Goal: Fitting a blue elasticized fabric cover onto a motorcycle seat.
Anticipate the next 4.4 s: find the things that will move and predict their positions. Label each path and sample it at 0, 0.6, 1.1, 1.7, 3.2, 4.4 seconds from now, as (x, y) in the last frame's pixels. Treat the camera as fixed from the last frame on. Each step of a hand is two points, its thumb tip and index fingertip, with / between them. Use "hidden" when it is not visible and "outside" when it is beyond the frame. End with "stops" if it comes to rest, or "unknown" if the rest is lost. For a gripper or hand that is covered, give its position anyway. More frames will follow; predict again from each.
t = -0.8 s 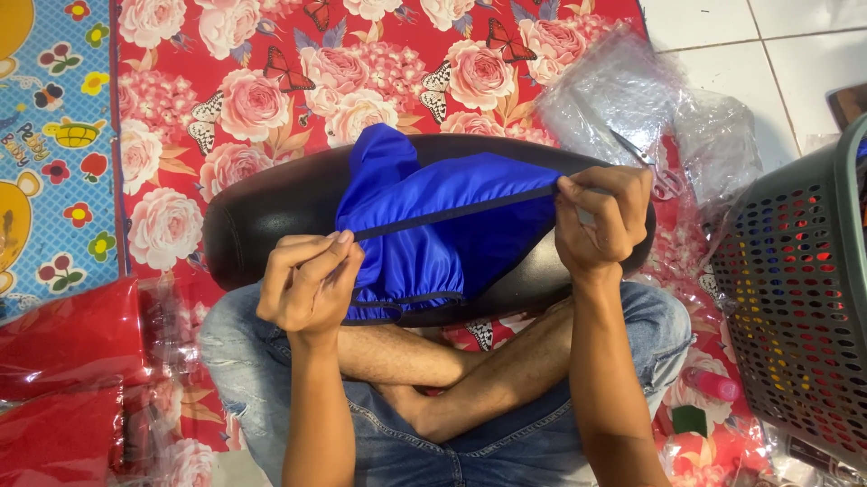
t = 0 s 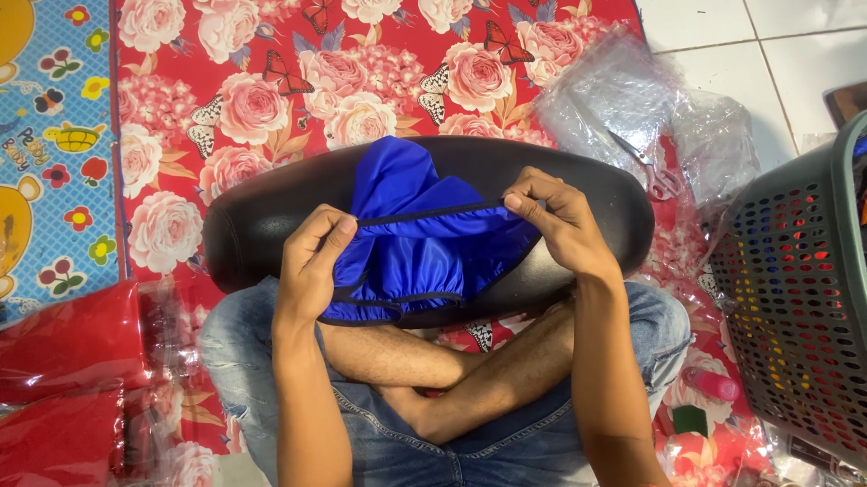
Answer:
blue elasticized fabric seat cover: (420, 237) (424, 230) (426, 229) (409, 220) (422, 239) (447, 222)
left hand: (349, 218)/(362, 239) (396, 237)/(384, 211) (367, 233)/(377, 243) (411, 229)/(415, 243) (357, 230)/(366, 253) (457, 242)/(445, 221)
right hand: (508, 192)/(502, 214) (498, 193)/(495, 199) (508, 188)/(501, 207) (445, 234)/(450, 247) (502, 209)/(499, 227) (501, 198)/(506, 222)

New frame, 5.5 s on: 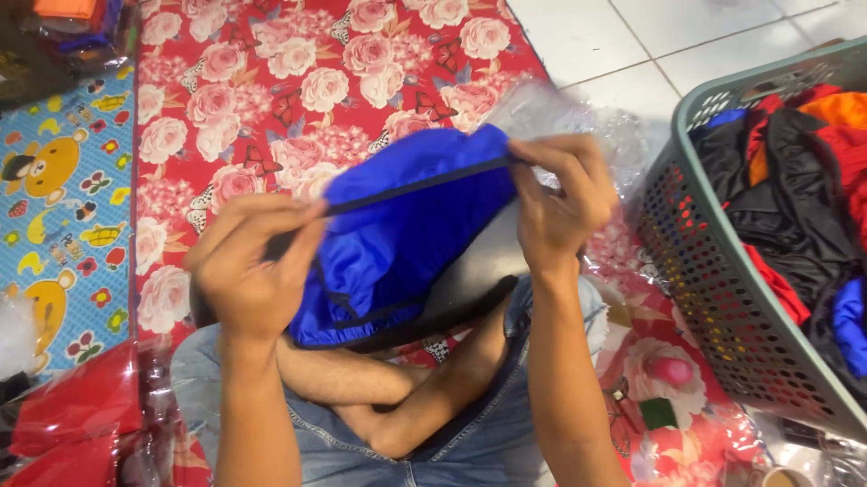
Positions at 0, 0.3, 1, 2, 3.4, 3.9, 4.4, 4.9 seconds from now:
blue elasticized fabric seat cover: (400, 230) (391, 264) (348, 250) (287, 239) (361, 230) (380, 238) (398, 232) (367, 244)
left hand: (327, 215)/(311, 208) (340, 241)/(351, 238) (320, 235)/(313, 231) (226, 220)/(230, 222) (268, 213)/(270, 222) (287, 214)/(293, 221) (364, 189)/(371, 192) (252, 181)/(256, 197)
right hand: (508, 163)/(516, 146) (454, 221)/(458, 209) (412, 212)/(419, 197) (346, 196)/(340, 206) (412, 205)/(407, 214) (436, 204)/(429, 211) (398, 224)/(421, 212) (453, 196)/(452, 203)

